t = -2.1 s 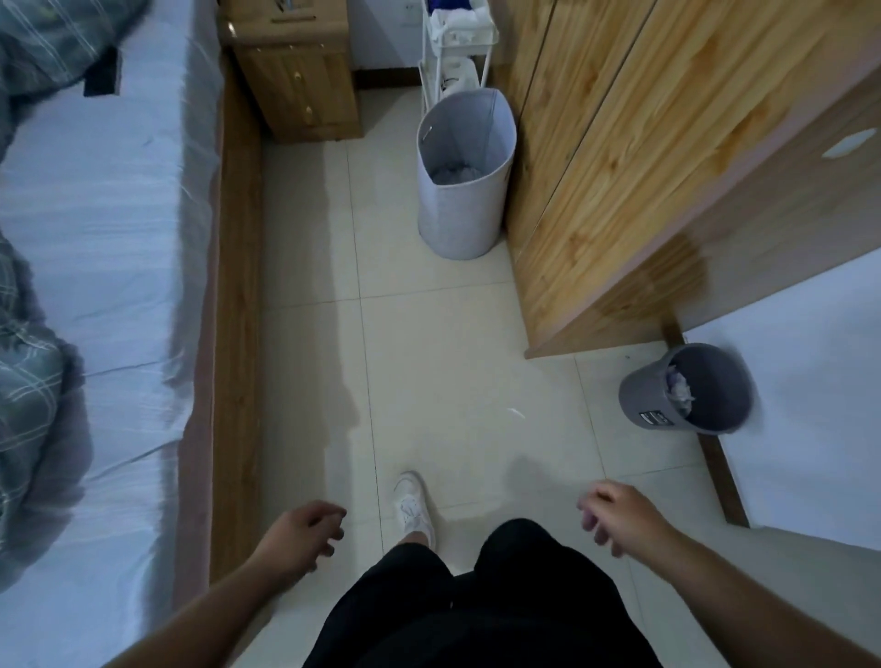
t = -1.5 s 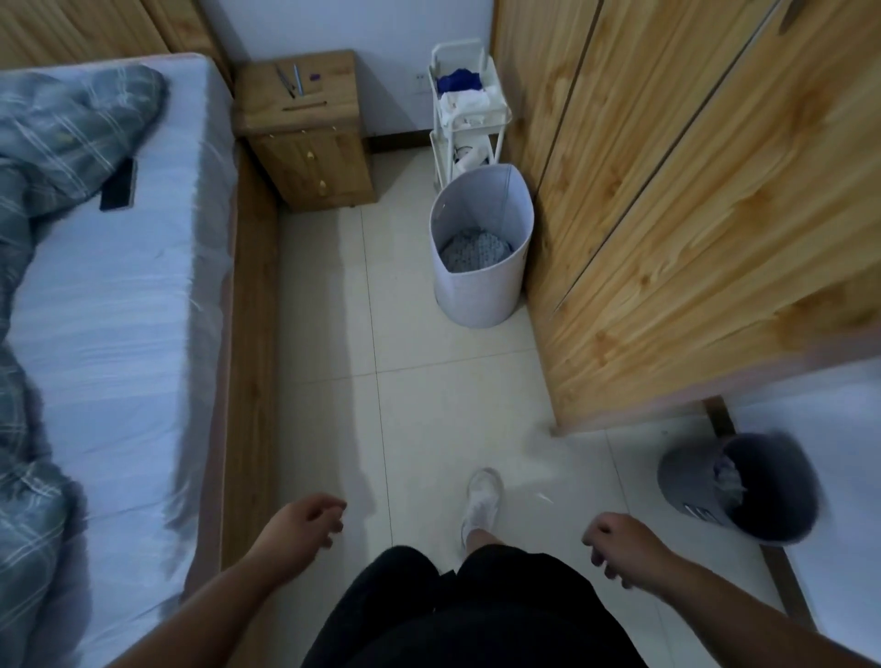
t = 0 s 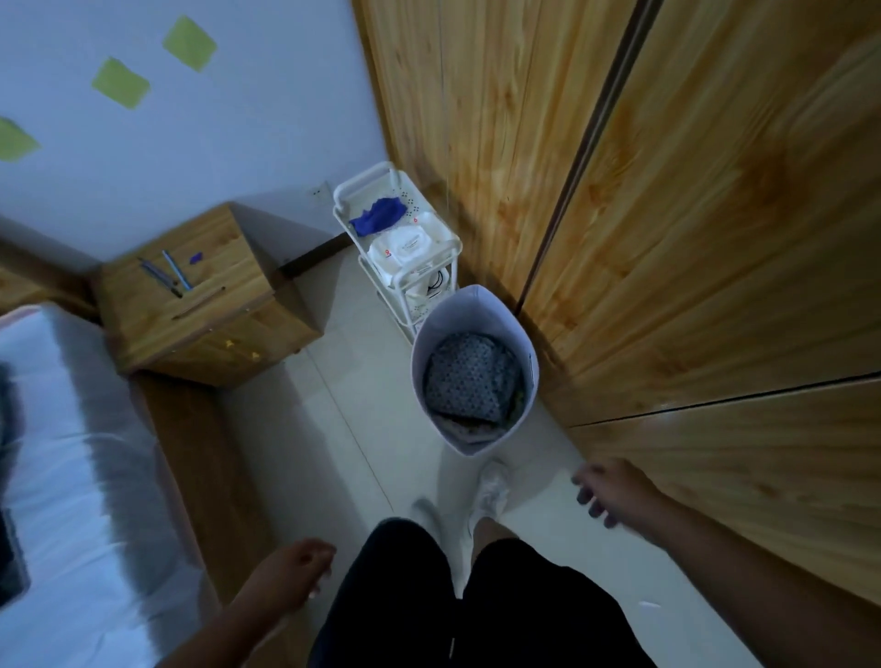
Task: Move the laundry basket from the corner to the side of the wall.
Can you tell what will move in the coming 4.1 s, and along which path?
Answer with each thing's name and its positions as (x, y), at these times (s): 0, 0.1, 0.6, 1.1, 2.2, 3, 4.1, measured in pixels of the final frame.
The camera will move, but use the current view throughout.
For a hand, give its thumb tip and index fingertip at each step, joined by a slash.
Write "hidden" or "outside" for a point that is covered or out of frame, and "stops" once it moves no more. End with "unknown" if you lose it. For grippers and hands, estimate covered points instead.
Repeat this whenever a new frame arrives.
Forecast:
grey fabric laundry basket: (475, 372) (475, 372) (475, 372) (475, 373) (487, 441) outside outside
left hand: (325, 557)/(333, 565) (340, 511)/(347, 517) (403, 365)/(407, 373) (417, 369)/(419, 371) (375, 347)/(394, 355) outside outside
right hand: (581, 481)/(576, 491) (570, 442)/(566, 453) (545, 397)/(542, 407) (525, 392)/(526, 396) (590, 567)/(581, 568) outside outside

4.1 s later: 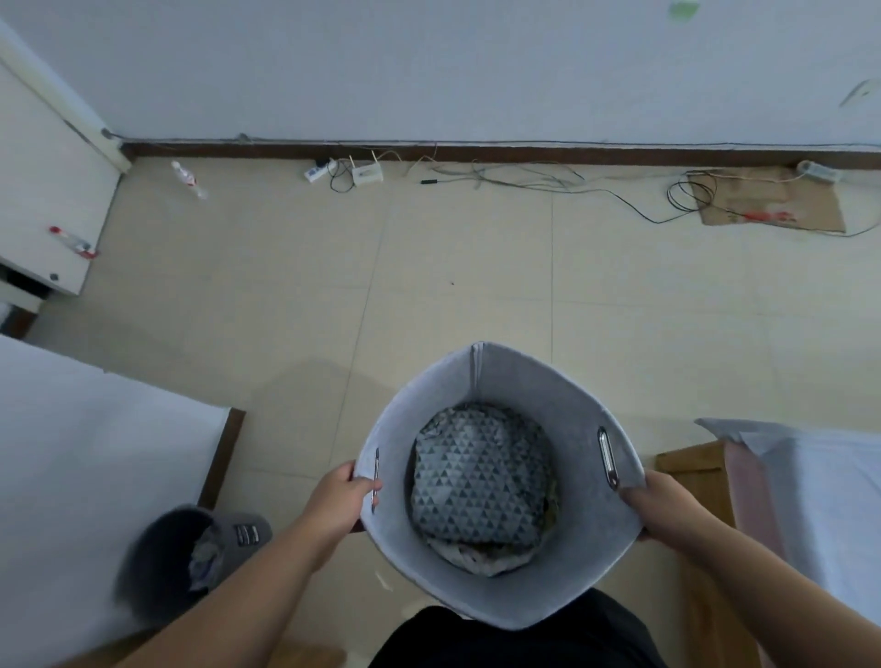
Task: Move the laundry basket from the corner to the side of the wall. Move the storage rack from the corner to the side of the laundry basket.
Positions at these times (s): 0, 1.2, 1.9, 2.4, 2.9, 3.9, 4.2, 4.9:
grey fabric laundry basket: (496, 485) (436, 147) (417, 45) (405, 44) (404, 105) (403, 120) stops
left hand: (371, 489)/(383, 477) (353, 156)/(361, 152) (353, 47)/(357, 58) (357, 56)/(359, 59) (363, 115)/(367, 121) (324, 42)/(327, 44) (337, 53)/(334, 58) (434, 157)/(434, 155)
right hand: (622, 499)/(614, 511) (522, 150)/(512, 155) (485, 43)/(479, 48) (453, 35)/(449, 42) (443, 99)/(442, 106) (422, 9)/(424, 15) (417, 8)/(422, 12) (373, 86)/(379, 87)

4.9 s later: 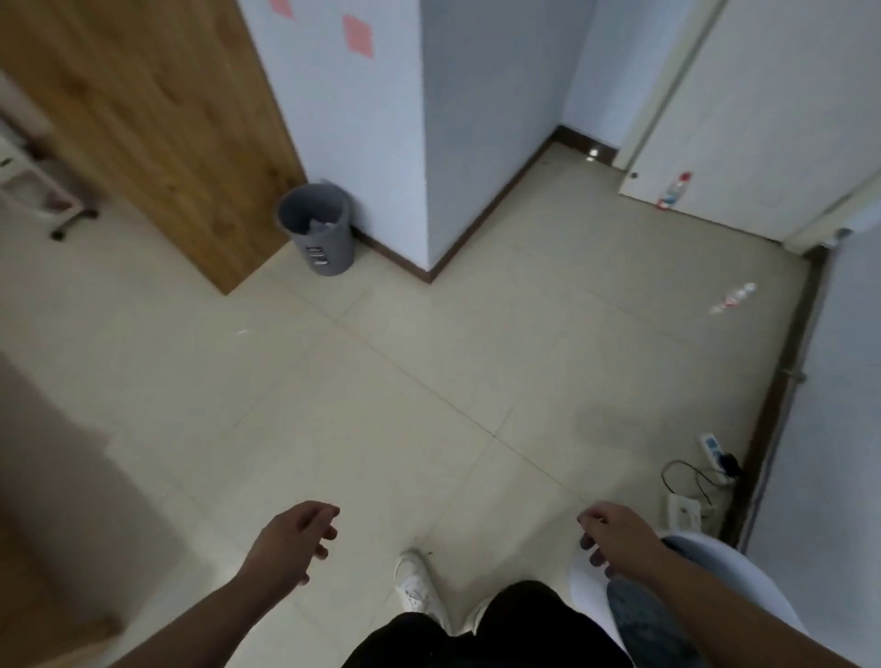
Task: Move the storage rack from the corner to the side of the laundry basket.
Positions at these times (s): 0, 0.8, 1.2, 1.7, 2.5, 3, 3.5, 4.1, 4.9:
left hand: (330, 514)/(341, 519) (208, 616)/(223, 609) (120, 596)/(134, 591) outside outside outside outside outside outside
right hand: (589, 525)/(584, 535) (381, 391)/(382, 403) (216, 336)/(222, 345) (245, 302)/(249, 311) outside (22, 197)/(29, 205) outside outside outside

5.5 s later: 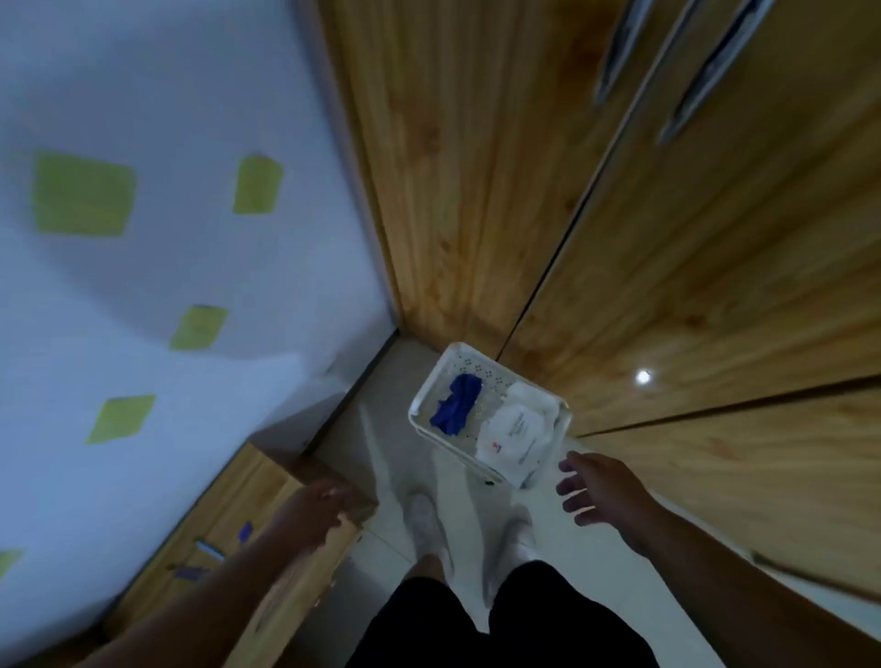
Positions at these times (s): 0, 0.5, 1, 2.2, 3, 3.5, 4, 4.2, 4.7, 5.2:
white wheeled storage rack: (490, 416) (490, 416) (482, 426) (643, 655) outside outside outside outside outside outside
left hand: (332, 506)/(346, 501) (408, 399)/(414, 404) (436, 382)/(439, 378) (677, 594)/(692, 594) outside outside outside outside outside outside
right hand: (570, 458)/(562, 476) (571, 485)/(560, 485) (550, 448)/(538, 456) outside outside outside outside outside outside unknown

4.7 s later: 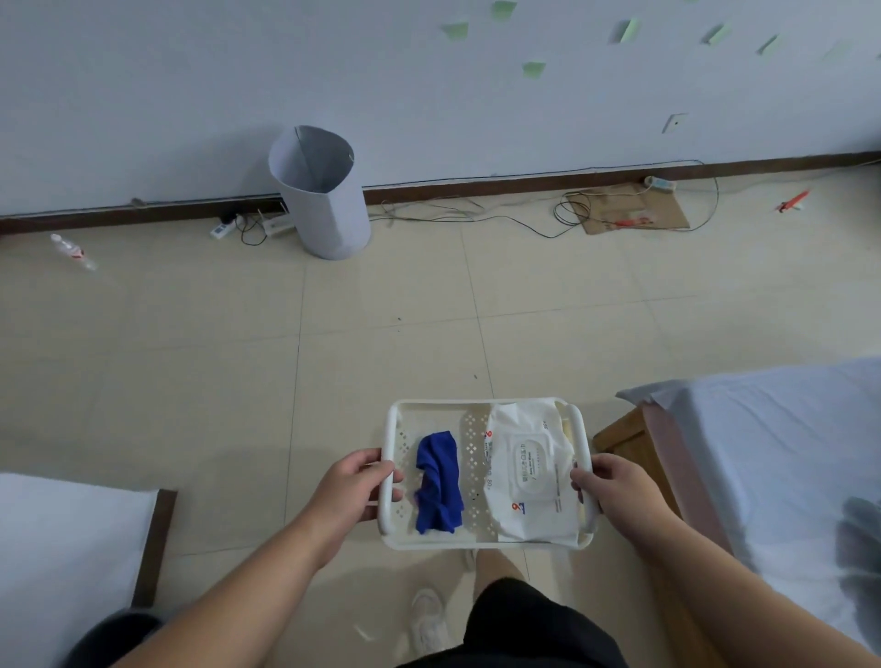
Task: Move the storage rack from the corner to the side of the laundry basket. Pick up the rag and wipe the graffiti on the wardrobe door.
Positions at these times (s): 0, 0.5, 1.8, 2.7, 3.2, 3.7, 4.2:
white wheeled storage rack: (486, 474) (472, 372) (433, 207) (420, 184) (420, 201) stops
blue rag: (438, 482) (438, 482) (438, 482) (438, 482) (438, 482) (438, 482) (388, 125)
left hand: (387, 465)/(393, 459) (400, 314)/(401, 307) (378, 104)/(379, 103) (367, 92)/(368, 93) (373, 122)/(373, 121) (374, 118)/(374, 119) (346, 145)/(349, 147)
right hand: (570, 472)/(569, 471) (547, 307)/(545, 312) (471, 101)/(471, 104) (443, 84)/(440, 88) (442, 112)/(440, 117) (441, 114)/(440, 119) (392, 118)/(395, 124)

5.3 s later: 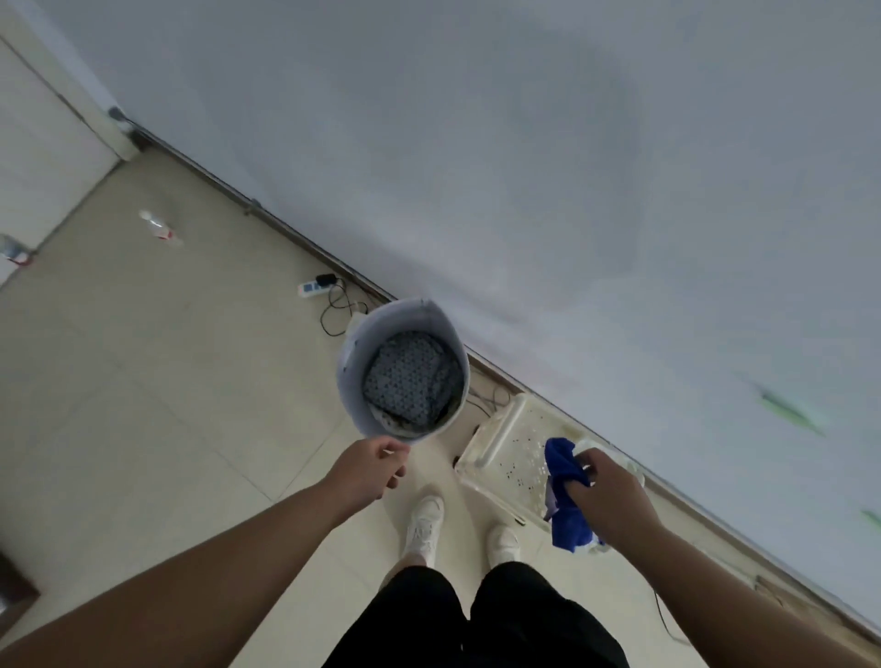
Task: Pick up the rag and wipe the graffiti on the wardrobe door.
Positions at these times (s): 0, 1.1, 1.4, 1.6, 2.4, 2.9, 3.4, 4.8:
blue rag: (566, 493) outside outside outside outside outside hidden hidden
left hand: (404, 453)/(409, 456) outside outside outside outside unknown
right hand: (573, 482)/(571, 466) outside outside outside outside outside unknown

